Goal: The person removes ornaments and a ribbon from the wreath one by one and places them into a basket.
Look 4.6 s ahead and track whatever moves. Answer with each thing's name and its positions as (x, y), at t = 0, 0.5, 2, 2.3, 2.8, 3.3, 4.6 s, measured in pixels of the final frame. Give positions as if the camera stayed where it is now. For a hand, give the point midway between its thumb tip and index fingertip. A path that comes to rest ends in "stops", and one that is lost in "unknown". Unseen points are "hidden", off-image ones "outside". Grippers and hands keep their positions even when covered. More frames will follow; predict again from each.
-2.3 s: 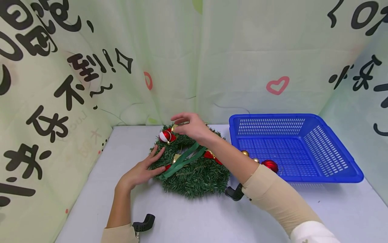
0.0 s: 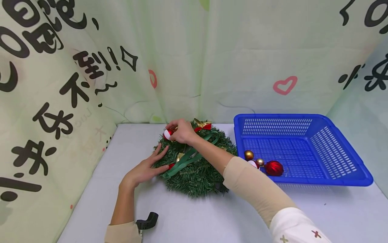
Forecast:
red and white ball ornament: (170, 134) (170, 134) (187, 133) (194, 136) (209, 135) (226, 136) (256, 149)
right hand: (173, 133) (174, 133) (192, 133) (199, 136) (213, 135) (231, 136) (261, 147)

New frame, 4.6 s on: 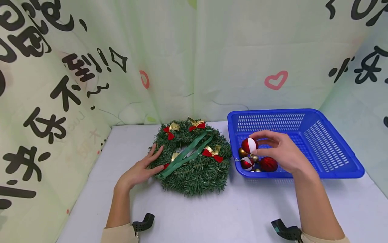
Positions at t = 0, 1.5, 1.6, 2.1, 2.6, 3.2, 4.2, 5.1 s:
red and white ball ornament: (249, 146) (259, 155) (259, 155) (258, 156) (258, 156) (257, 154) (256, 155) (255, 157)
right hand: (254, 143) (261, 154) (261, 154) (261, 155) (261, 154) (262, 153) (262, 151) (233, 134)

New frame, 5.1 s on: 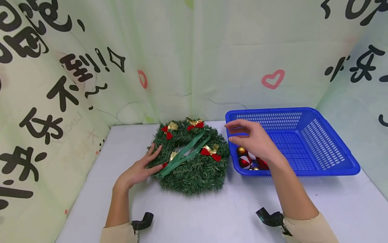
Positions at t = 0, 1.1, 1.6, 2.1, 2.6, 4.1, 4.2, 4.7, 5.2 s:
green ribbon: (183, 155) (183, 155) (183, 155) (184, 155) (183, 154) (186, 151) (186, 151) (191, 149) (195, 146)
right hand: (231, 133) (210, 125) (208, 130) (208, 131) (206, 132) (212, 123) (212, 123) (217, 120) (222, 117)

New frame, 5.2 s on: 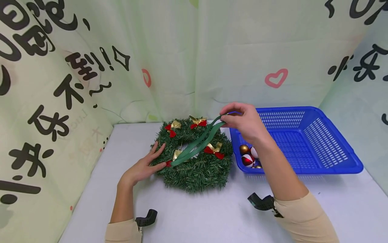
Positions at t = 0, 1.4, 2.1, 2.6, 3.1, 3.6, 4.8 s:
green ribbon: (199, 144) (223, 137) (232, 129) (248, 131) (276, 124) (280, 128) (258, 134)
right hand: (225, 116) (252, 106) (269, 103) (285, 99) (308, 92) (303, 97) (278, 110)

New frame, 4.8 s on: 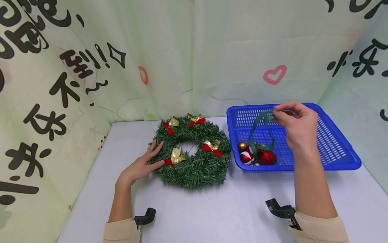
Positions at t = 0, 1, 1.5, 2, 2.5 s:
green ribbon: (256, 132) (252, 142) (252, 148) stops
right hand: (277, 107) (266, 129) (262, 139) (258, 143) (261, 140)

